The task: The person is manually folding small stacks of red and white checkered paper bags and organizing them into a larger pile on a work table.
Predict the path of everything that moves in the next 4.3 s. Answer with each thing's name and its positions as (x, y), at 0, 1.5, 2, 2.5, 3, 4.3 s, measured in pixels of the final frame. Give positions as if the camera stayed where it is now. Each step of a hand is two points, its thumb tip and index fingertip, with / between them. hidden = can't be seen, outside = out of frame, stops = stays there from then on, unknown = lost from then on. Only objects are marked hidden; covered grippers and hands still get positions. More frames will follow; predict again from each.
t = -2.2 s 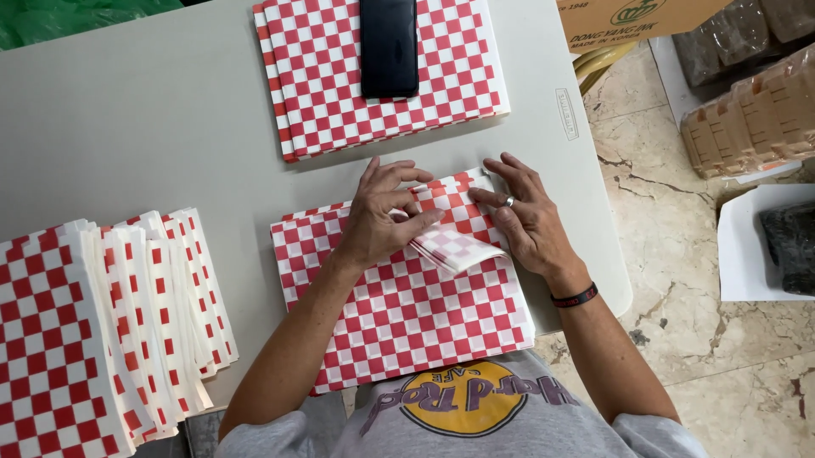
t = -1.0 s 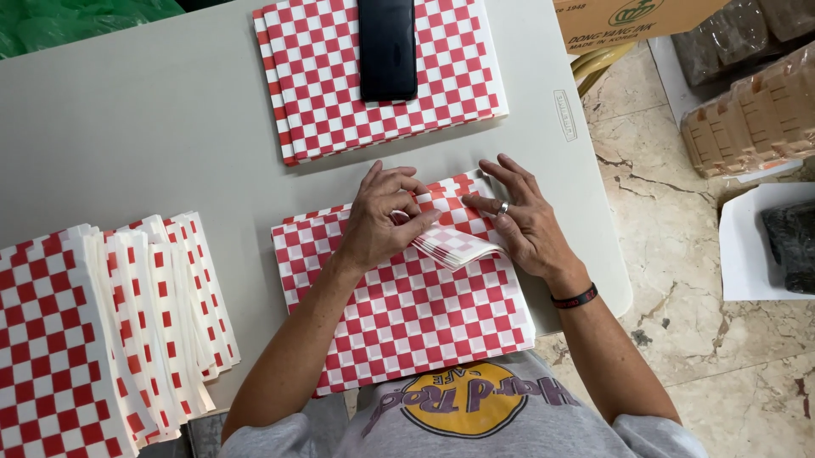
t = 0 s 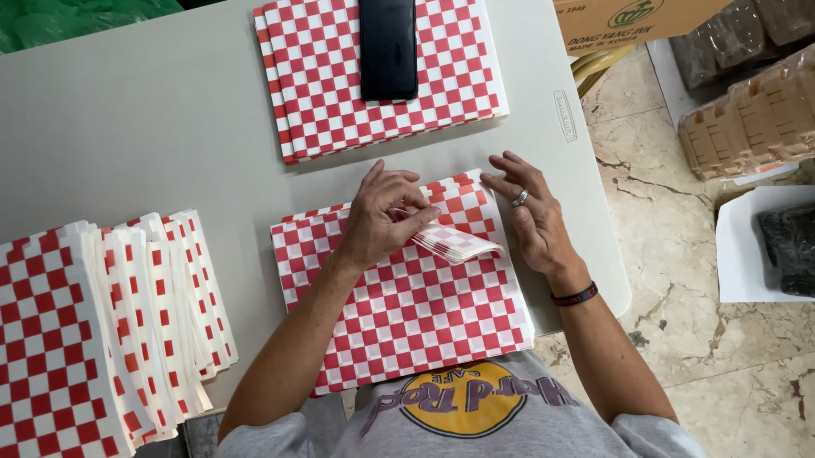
left hand: (439, 214)/(425, 211) (438, 217)/(422, 201) (437, 214)/(418, 222) (433, 205)/(414, 227) (436, 210)/(420, 211) (433, 203)/(417, 218)
right hand: (519, 209)/(482, 179) (513, 208)/(480, 182) (498, 211)/(470, 192) (512, 204)/(477, 188) (515, 206)/(480, 182) (511, 205)/(475, 189)

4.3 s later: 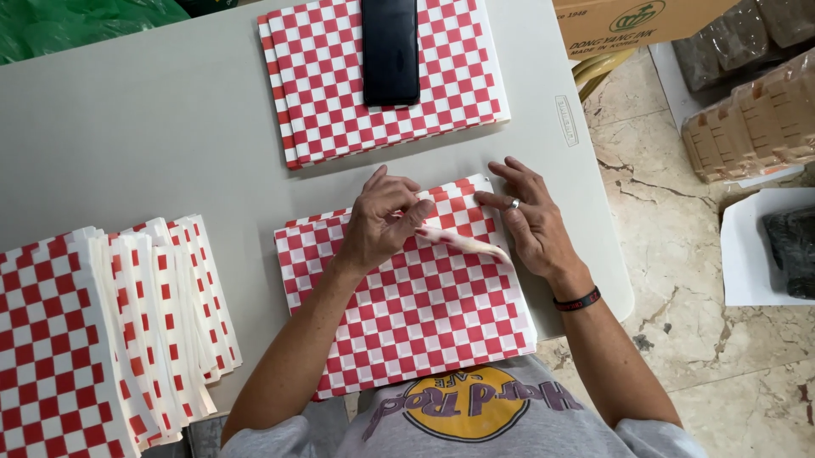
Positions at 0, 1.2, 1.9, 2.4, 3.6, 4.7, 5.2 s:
right hand: (512, 210)/(476, 194) (503, 215)/(473, 197) (520, 213)/(489, 174) (521, 212)/(484, 180) (516, 212)/(479, 189) (513, 215)/(480, 183) (499, 217)/(469, 197)

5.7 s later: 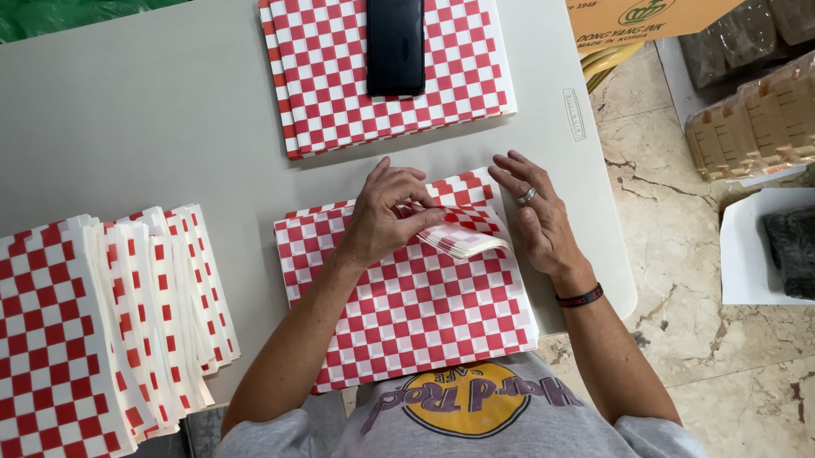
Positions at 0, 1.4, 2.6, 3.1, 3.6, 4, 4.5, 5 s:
stack of red and white checkered paper bags: (407, 281) (408, 281) (407, 281) (409, 281) (424, 278) (407, 278) (401, 278) (401, 280)
left hand: (444, 216)/(433, 207) (441, 212)/(426, 210) (442, 210)/(423, 219) (442, 209)/(423, 216) (436, 204)/(430, 202) (443, 209)/(423, 216) (438, 203)/(423, 211) (441, 208)/(420, 218)
right hand: (525, 210)/(492, 169) (514, 206)/(482, 186) (508, 209)/(475, 190) (508, 215)/(473, 192) (519, 205)/(494, 178) (505, 218)/(472, 193) (518, 206)/(479, 181) (498, 217)/(462, 194)

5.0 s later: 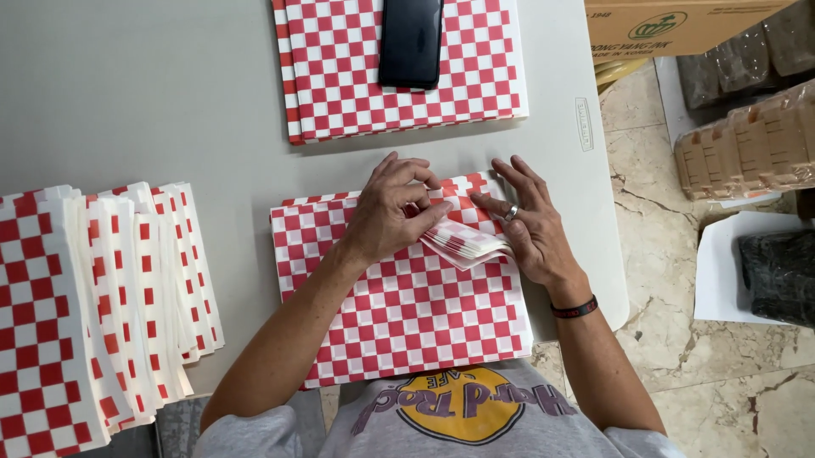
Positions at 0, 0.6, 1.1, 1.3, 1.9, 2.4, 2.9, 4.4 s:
left hand: (448, 209)/(426, 218) (449, 207)/(425, 218) (448, 204)/(435, 202) (448, 204)/(426, 218) (448, 211)/(440, 198) (448, 204)/(428, 219) (450, 210)/(437, 198) (445, 202)/(434, 223)
right hand: (510, 224)/(472, 196) (520, 214)/(484, 192) (533, 215)/(492, 182) (528, 212)/(488, 190) (533, 220)/(499, 173) (521, 215)/(484, 192) (532, 213)/(492, 184) (509, 223)/(489, 186)

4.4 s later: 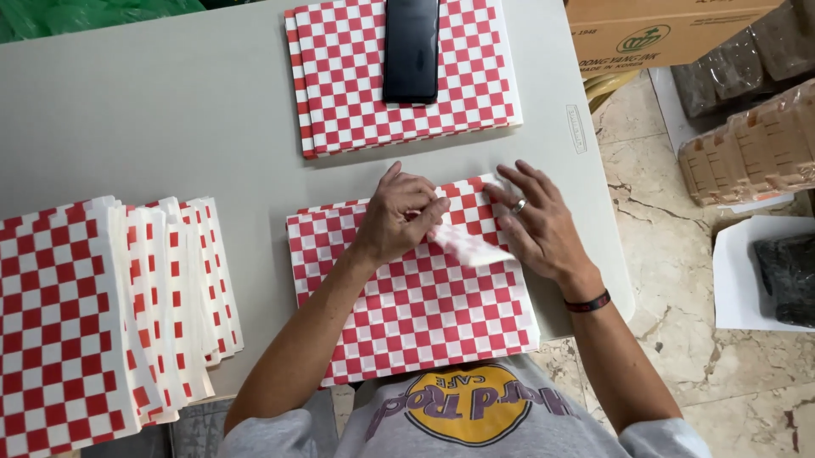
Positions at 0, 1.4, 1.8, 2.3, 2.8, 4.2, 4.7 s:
left hand: (446, 201)/(438, 222) (454, 215)/(436, 216) (453, 209)/(431, 223) (454, 216)/(442, 198) (446, 217)/(444, 211) (449, 204)/(433, 223) (454, 212)/(438, 203)
right hand: (506, 217)/(487, 185) (526, 215)/(489, 185) (521, 209)/(486, 189) (527, 218)/(497, 175) (533, 215)/(502, 170) (522, 210)/(490, 186) (529, 213)/(494, 181)

